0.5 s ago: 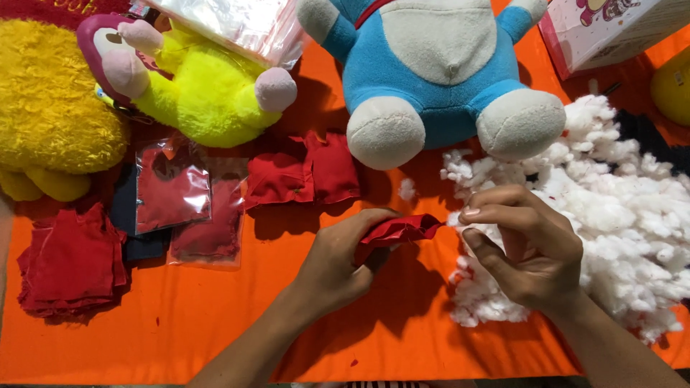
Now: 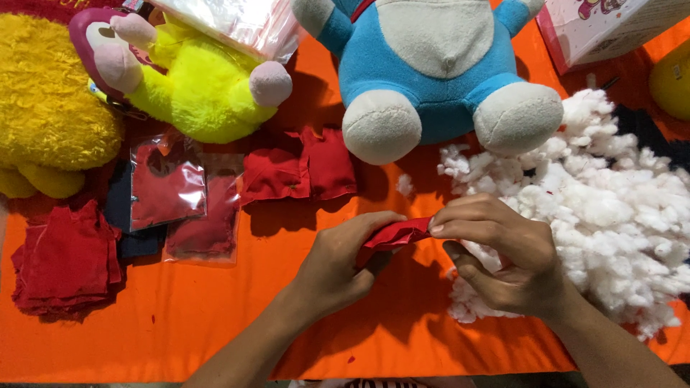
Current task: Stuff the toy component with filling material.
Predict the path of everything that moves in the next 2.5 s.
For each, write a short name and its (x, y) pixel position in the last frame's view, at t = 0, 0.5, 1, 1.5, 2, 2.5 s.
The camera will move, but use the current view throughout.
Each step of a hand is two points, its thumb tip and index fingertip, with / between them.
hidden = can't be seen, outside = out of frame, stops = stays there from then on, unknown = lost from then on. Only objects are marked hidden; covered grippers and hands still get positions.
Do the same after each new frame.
red fabric toy pouch: (396, 235) (397, 237) (407, 249) stops
left hand: (390, 250)/(400, 221) (393, 254)/(403, 220) (395, 259)/(409, 230) (387, 268)/(410, 234) (402, 265)/(408, 234) (401, 265)/(407, 237)
right hand: (453, 245)/(437, 234) (432, 255)/(435, 216) (412, 270)/(402, 247) (414, 282)/(398, 252) (426, 268)/(430, 254) (426, 262)/(431, 260)

